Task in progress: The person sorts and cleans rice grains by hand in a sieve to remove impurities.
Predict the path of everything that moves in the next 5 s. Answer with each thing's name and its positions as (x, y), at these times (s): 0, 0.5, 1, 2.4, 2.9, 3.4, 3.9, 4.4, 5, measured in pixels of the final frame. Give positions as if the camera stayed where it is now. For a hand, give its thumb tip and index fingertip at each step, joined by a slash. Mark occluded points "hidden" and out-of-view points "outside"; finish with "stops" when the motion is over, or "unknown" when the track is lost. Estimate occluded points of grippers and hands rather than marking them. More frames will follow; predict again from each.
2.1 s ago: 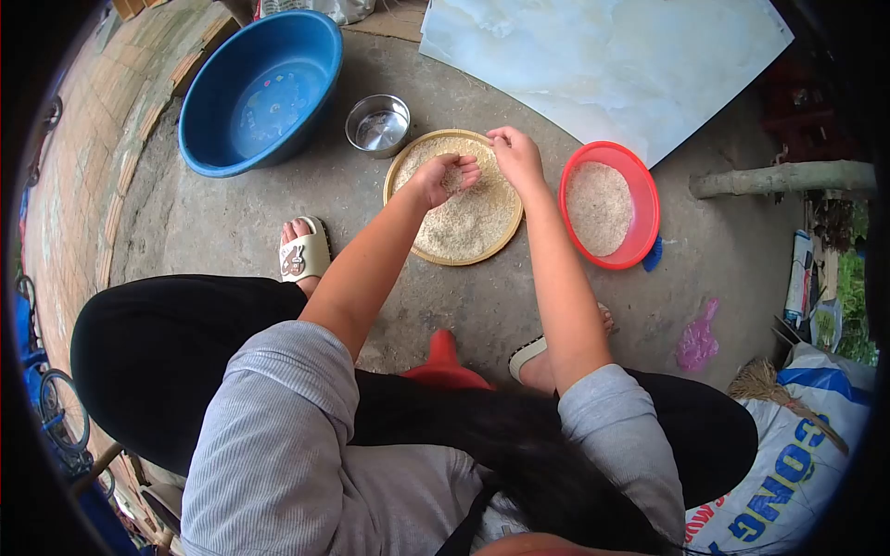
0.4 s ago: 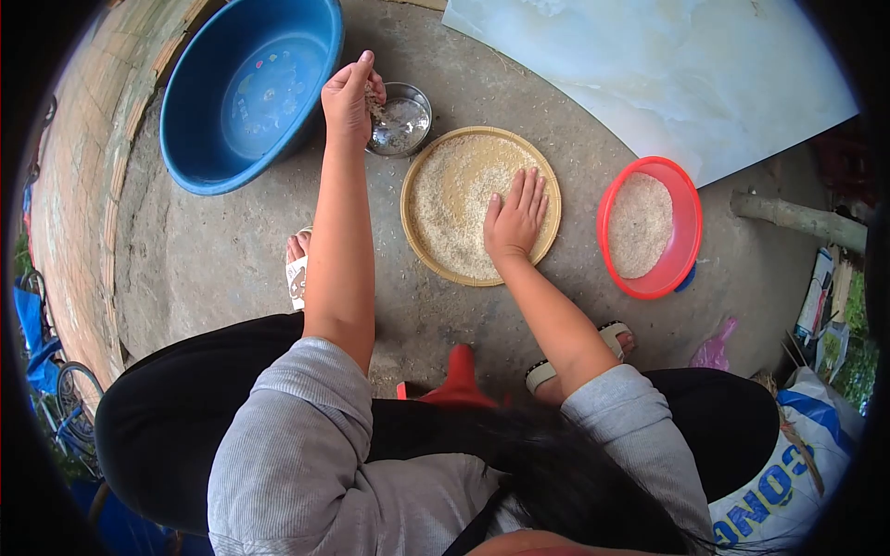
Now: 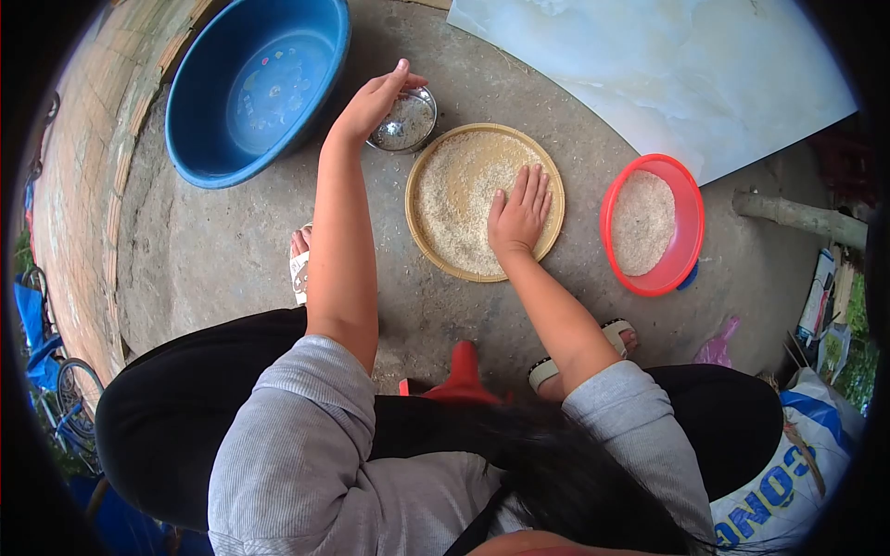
left hand: (411, 65)/(423, 82) (468, 140)/(479, 135) (432, 192)/(446, 191) (465, 263)/(442, 252) (459, 235)/(451, 236) (508, 200)/(493, 184) (499, 216)/(500, 209) (527, 215)/(528, 187) (547, 216)/(541, 198)
right hand: (503, 193)/(529, 168) (502, 193)/(529, 169) (507, 198)/(530, 172) (521, 182)/(501, 185) (520, 183)/(502, 186) (535, 179)/(523, 185) (558, 181)/(542, 182) (564, 183)/(548, 184) (558, 185)/(540, 183)

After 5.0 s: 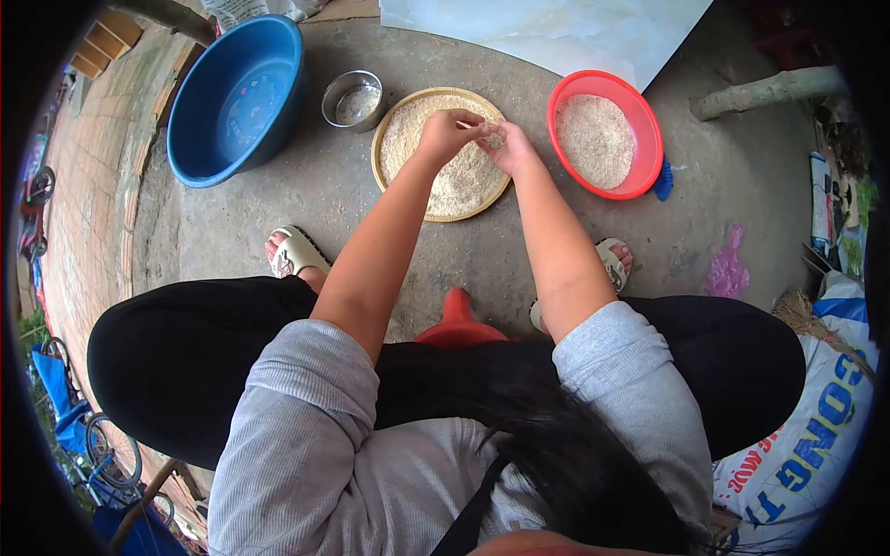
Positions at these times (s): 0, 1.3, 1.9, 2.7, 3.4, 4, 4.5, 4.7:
left hand: (485, 134)/(478, 124) (462, 127)/(460, 121) (477, 166)/(479, 162) (482, 180)/(487, 166) (472, 122)/(471, 105) (479, 187)/(486, 172) (479, 133)/(479, 128) (485, 131)/(486, 126)

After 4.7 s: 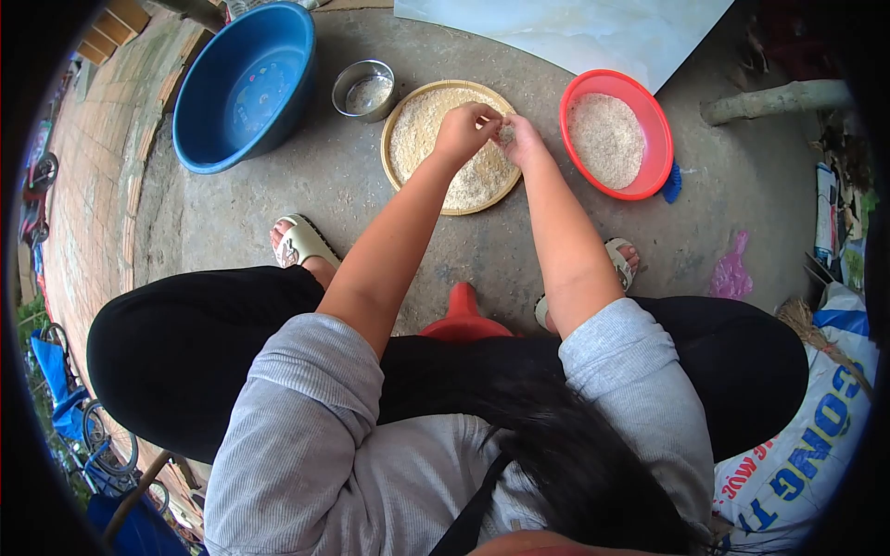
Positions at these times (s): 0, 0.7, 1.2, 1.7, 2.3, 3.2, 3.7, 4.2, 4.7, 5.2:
left hand: (498, 126)/(499, 120) (464, 168)/(471, 163) (496, 121)/(495, 117) (480, 178)/(486, 174) (477, 141)/(475, 131) (471, 156)/(473, 154) (477, 180)/(482, 173) (470, 131)/(469, 128) (462, 131)/(453, 107) (492, 141)/(492, 124)
right hand: (509, 113)/(500, 117) (509, 115)/(498, 117) (511, 114)/(499, 117) (512, 113)/(499, 116) (503, 115)/(496, 121) (507, 119)/(495, 123) (503, 119)/(493, 122) (504, 118)/(493, 122) (516, 108)/(521, 124) (527, 109)/(529, 124)

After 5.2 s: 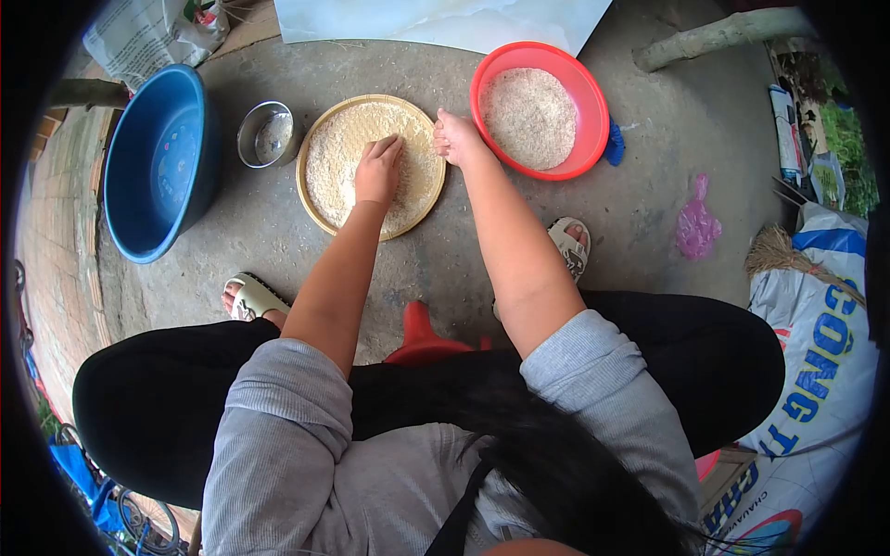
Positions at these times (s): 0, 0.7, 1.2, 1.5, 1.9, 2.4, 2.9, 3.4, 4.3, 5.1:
left hand: (405, 154)/(401, 135) (340, 120)/(334, 113) (322, 148)/(313, 141) (332, 130)/(322, 128) (355, 112)/(352, 107) (413, 113)/(414, 106) (326, 131)/(318, 121) (376, 145)/(378, 136) (383, 144)/(384, 137) (390, 159)/(391, 150)
right hand: (436, 108)/(440, 125) (426, 117)/(425, 129) (427, 116)/(430, 130) (427, 114)/(432, 129) (428, 115)/(431, 131) (431, 115)/(423, 129) (430, 116)/(424, 132) (430, 116)/(421, 131) (428, 115)/(421, 131) (426, 116)/(428, 131)

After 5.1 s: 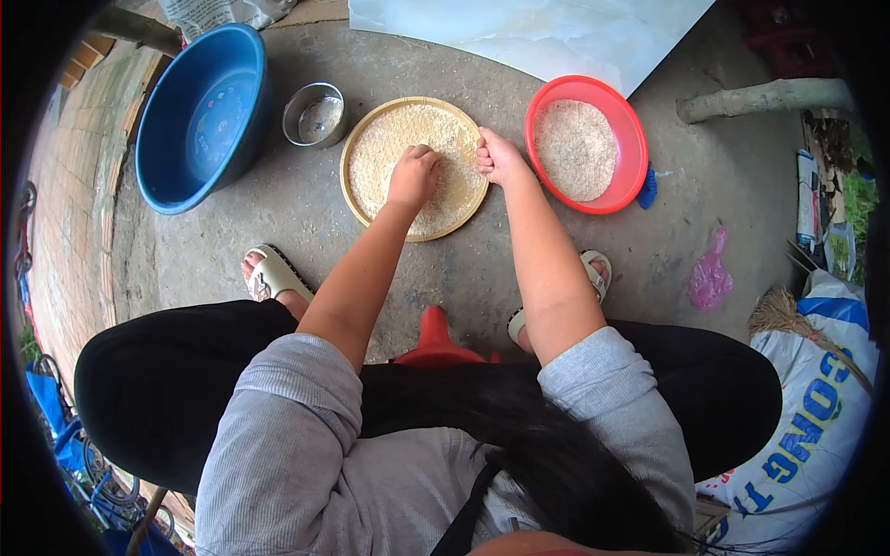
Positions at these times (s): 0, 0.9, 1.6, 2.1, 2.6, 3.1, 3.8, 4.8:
left hand: (439, 163)/(442, 155) (403, 111)/(422, 109) (379, 125)/(397, 123) (393, 116)/(407, 116) (375, 122)/(391, 121) (381, 115)/(399, 113) (385, 125)/(404, 122) (455, 109)/(449, 107)
right hand: (480, 129)/(479, 144) (402, 127)/(405, 127) (440, 171)/(436, 161) (411, 131)/(406, 120) (438, 165)/(428, 155) (443, 125)/(442, 117) (448, 140)/(446, 135) (456, 121)/(444, 122)

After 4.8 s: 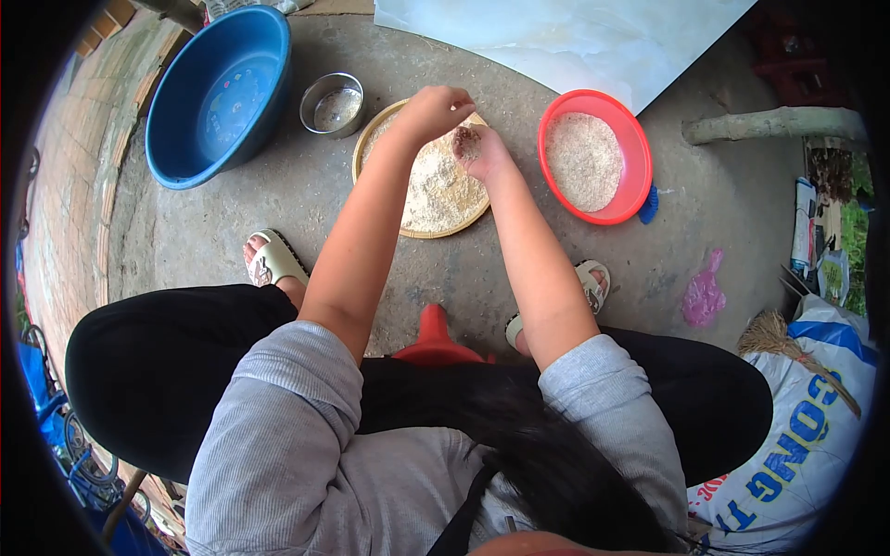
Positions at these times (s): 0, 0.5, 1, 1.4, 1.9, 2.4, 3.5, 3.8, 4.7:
small steel bowl: (332, 104) (332, 104) (332, 104) (332, 104) (332, 104) (332, 104) (332, 104) (326, 102) (471, 90)
left hand: (475, 111)/(470, 108) (441, 183)/(446, 172) (458, 149)/(457, 141) (452, 192)/(454, 176) (459, 143)/(457, 139) (450, 139)/(460, 126) (419, 98)/(419, 105) (333, 117)/(346, 124) (440, 91)/(426, 110)
right hand: (472, 123)/(460, 123) (473, 136)/(461, 140) (477, 134)/(464, 139) (473, 137)/(461, 144) (478, 137)/(463, 142) (473, 141)/(461, 143) (480, 147)/(467, 147) (476, 145)/(471, 153) (509, 27)/(506, 59)

